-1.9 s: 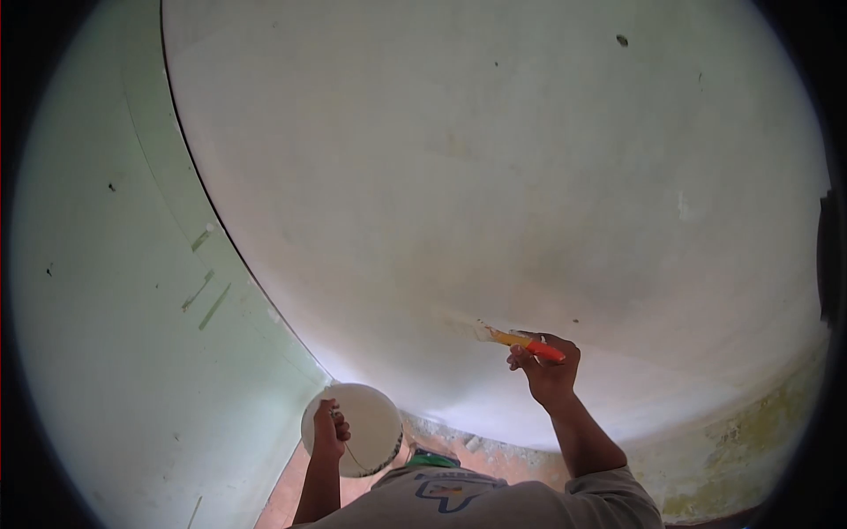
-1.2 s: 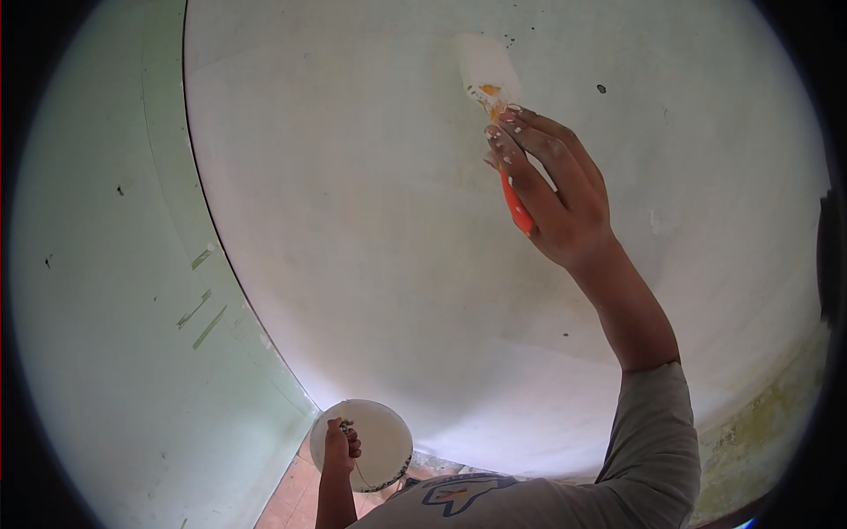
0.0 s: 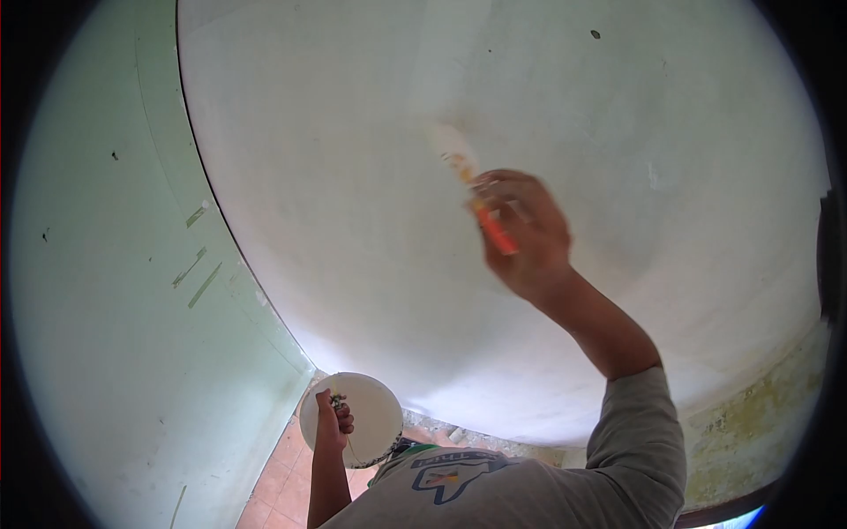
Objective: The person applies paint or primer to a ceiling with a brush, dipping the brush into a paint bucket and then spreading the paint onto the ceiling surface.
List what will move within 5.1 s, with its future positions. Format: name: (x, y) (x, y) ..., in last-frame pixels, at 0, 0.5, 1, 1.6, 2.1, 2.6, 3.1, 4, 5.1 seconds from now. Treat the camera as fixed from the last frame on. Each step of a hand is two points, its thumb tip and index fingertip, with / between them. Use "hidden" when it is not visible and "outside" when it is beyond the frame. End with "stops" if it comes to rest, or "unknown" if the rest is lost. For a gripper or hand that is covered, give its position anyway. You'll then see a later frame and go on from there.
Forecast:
paint brush with orange-yellow handle: (466, 172) (569, 200) (650, 312) (698, 342) (720, 309) (735, 339) (707, 363) (642, 410) (468, 205)
white paint bucket: (352, 419) (365, 414) (401, 403) (397, 413) (398, 408) (398, 411) (403, 414) (403, 422) (366, 406)
left hand: (327, 388)/(341, 398) (333, 377)/(346, 391) (357, 365)/(367, 378) (357, 368)/(365, 384) (370, 363)/(371, 377) (369, 364)/(371, 380) (373, 363)/(376, 378) (374, 371)/(376, 385) (354, 371)/(361, 382)
right hand: (479, 208)/(482, 206) (591, 220)/(605, 242) (657, 331)/(657, 331) (689, 362)/(684, 355) (702, 322)/(700, 328) (726, 351)/(719, 352) (702, 378)/(705, 376) (636, 426)/(633, 422) (468, 231)/(453, 235)

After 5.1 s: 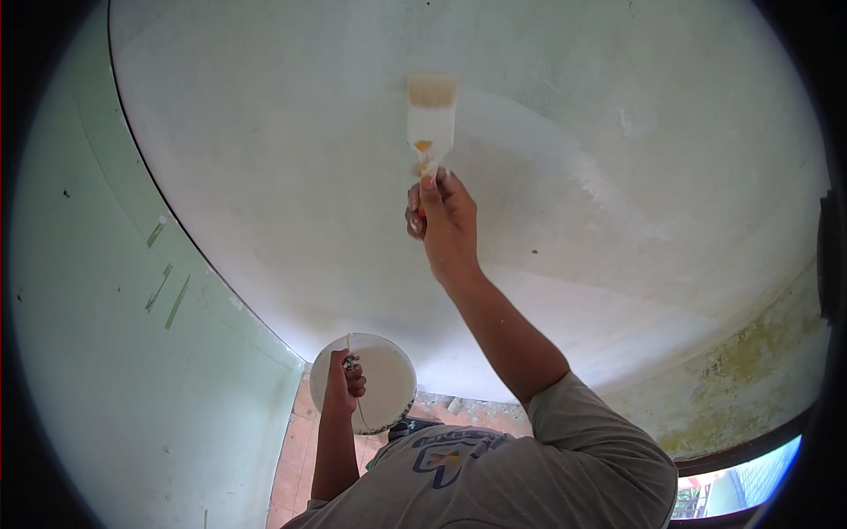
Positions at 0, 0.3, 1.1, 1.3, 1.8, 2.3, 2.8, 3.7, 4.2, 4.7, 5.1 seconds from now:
paint brush with orange-yellow handle: (427, 155) (458, 170) (451, 222) (450, 256) (468, 265) (512, 244) (526, 181) outside (360, 4) outside outside
left hand: (345, 350)/(354, 359) (349, 350)/(358, 361) (354, 351)/(361, 360) (355, 351)/(360, 361) (353, 349)/(359, 359) (356, 351)/(361, 360) (354, 353)/(359, 363) (351, 357)/(354, 365) (351, 353)/(356, 362) (349, 345)/(370, 359) (332, 343)/(372, 357)
right hand: (432, 180)/(417, 188) (460, 197)/(446, 207) (445, 243)/(442, 256) (447, 277)/(440, 288) (462, 281)/(457, 290) (504, 273)/(509, 268) (553, 198)/(570, 187) (410, 14)/(384, 2) (377, 31)/(348, 25) (383, 15)/(361, 7) (388, 17)/(368, 9)

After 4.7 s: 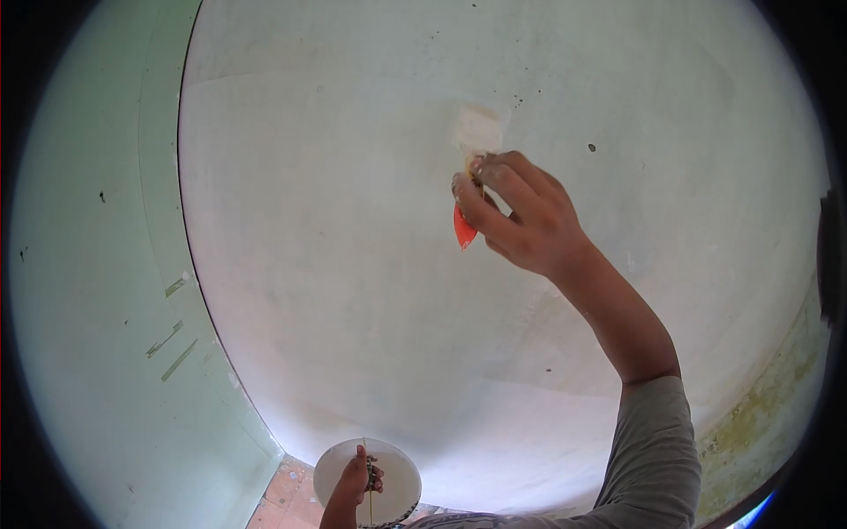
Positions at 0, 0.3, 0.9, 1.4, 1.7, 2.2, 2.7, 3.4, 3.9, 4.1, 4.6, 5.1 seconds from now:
paint brush with orange-yellow handle: (472, 164) (477, 170) (483, 161) (452, 190) (458, 173) (474, 214) (454, 310) (586, 184) (531, 164) (545, 170) (570, 199) (561, 198)
left hand: (357, 445)/(374, 461) (342, 441)/(377, 459) (367, 449)/(379, 461) (364, 455)/(375, 466) (365, 455)/(374, 467) (361, 456)/(372, 469) (360, 459)/(371, 472) (363, 460)/(371, 474) (365, 461)/(375, 475) (368, 462)/(376, 476) (364, 455)/(374, 469) (367, 455)/(374, 468)
right hand: (470, 190)/(465, 187) (475, 193)/(471, 192) (483, 193)/(480, 188) (464, 218)/(448, 209) (468, 205)/(450, 196) (483, 238)/(469, 229) (458, 334)/(453, 329) (623, 197)/(619, 198) (542, 202)/(544, 196) (567, 213)/(563, 202) (608, 234)/(591, 208) (598, 225)/(585, 210)

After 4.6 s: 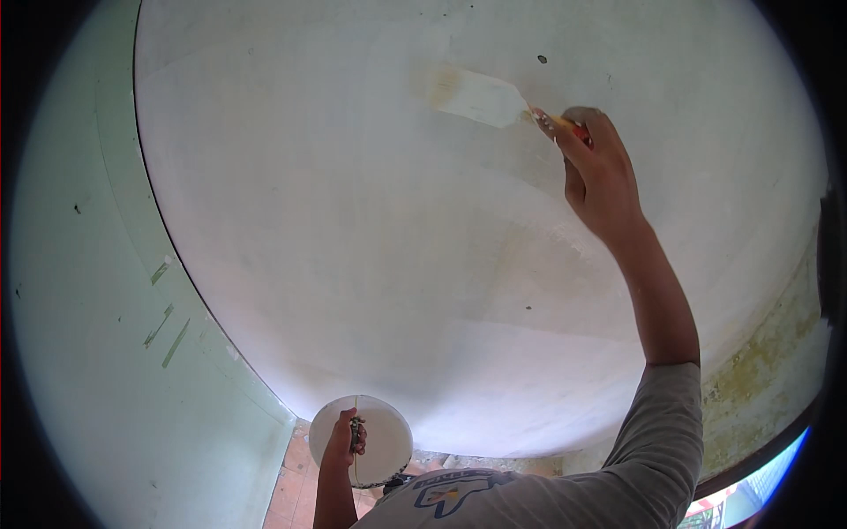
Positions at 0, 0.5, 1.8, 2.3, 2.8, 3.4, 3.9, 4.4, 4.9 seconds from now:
paint brush with orange-yellow handle: (519, 111) (511, 114) (494, 192) (511, 104) (504, 91) (464, 83) (462, 79) (466, 345) (396, 419)
left hand: (350, 409)/(362, 422) (353, 408)/(361, 421) (351, 411)/(362, 425) (346, 413)/(358, 426) (344, 411)/(355, 424) (345, 410)/(355, 423) (344, 412)/(354, 425) (337, 408)/(357, 419) (332, 403)/(361, 408)
right hand: (571, 150)/(543, 119) (560, 141)/(541, 124) (522, 187)/(533, 161) (513, 144)/(525, 135) (502, 129)/(500, 124) (454, 136)/(463, 123) (467, 132)/(462, 120) (477, 349)/(484, 346) (399, 412)/(402, 411)

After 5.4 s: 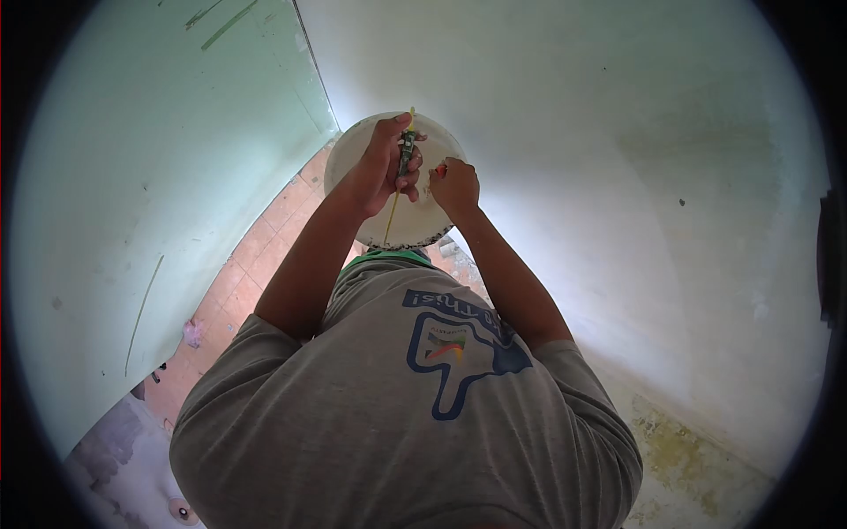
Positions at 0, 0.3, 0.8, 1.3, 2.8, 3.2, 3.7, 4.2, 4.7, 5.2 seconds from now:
paint brush with orange-yellow handle: (434, 181) (437, 185) (507, 193) (716, 212) hidden hidden (676, 77) hidden (630, 93) hidden
white paint bucket: (394, 180) (396, 180) (408, 179) (410, 183) (406, 194) (407, 192) (406, 189) (394, 192) (392, 198) (389, 197)
left hand: (399, 111)/(426, 140) (404, 114)/(426, 141) (403, 110)/(426, 138) (395, 119)/(417, 145) (393, 125)/(417, 150) (399, 123)/(419, 146) (394, 126)/(413, 148) (387, 131)/(409, 151) (375, 138)/(400, 158) (379, 139)/(400, 157)
right hand: (432, 172)/(441, 174) (445, 175)/(454, 173) (538, 205)/(522, 202) (744, 281)/(744, 250) unknown

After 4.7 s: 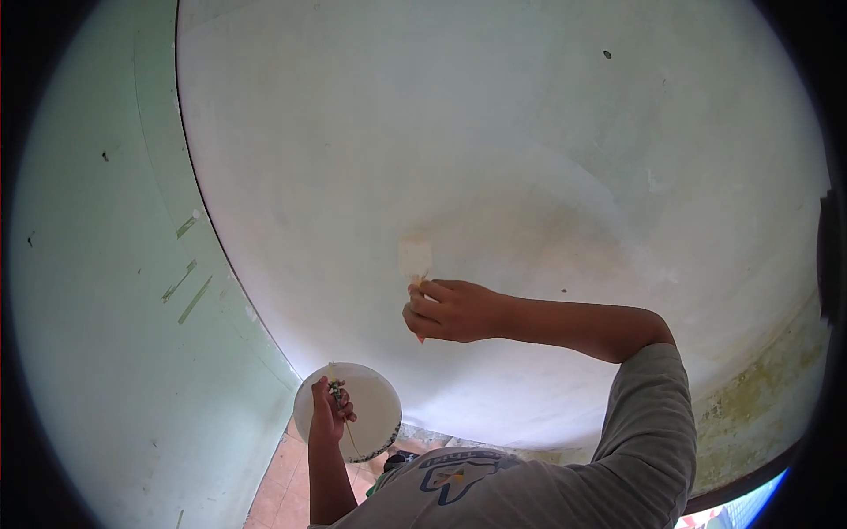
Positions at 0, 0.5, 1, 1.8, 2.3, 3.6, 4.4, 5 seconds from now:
paint brush with orange-yellow handle: (416, 278) (506, 103) (450, 313) (402, 406) (383, 415) (352, 383) (351, 373) (363, 376)
white paint bucket: (348, 411) (347, 412) (347, 404) (373, 388) (372, 393) (344, 377) (344, 384) (350, 383)
left hand: (319, 377)/(342, 384) (322, 377)/(342, 384) (327, 372)/(346, 380) (344, 384)/(362, 390) (364, 399)/(365, 410) (383, 408)/(379, 414) (383, 404)/(372, 416) (394, 411)/(388, 415)
right hand: (416, 331)/(415, 313) (505, 151)/(494, 139) (456, 337)/(457, 328) (416, 408)/(413, 408) (387, 418)/(384, 417) (354, 406)/(362, 391) (351, 376)/(354, 376) (360, 381)/(362, 373)

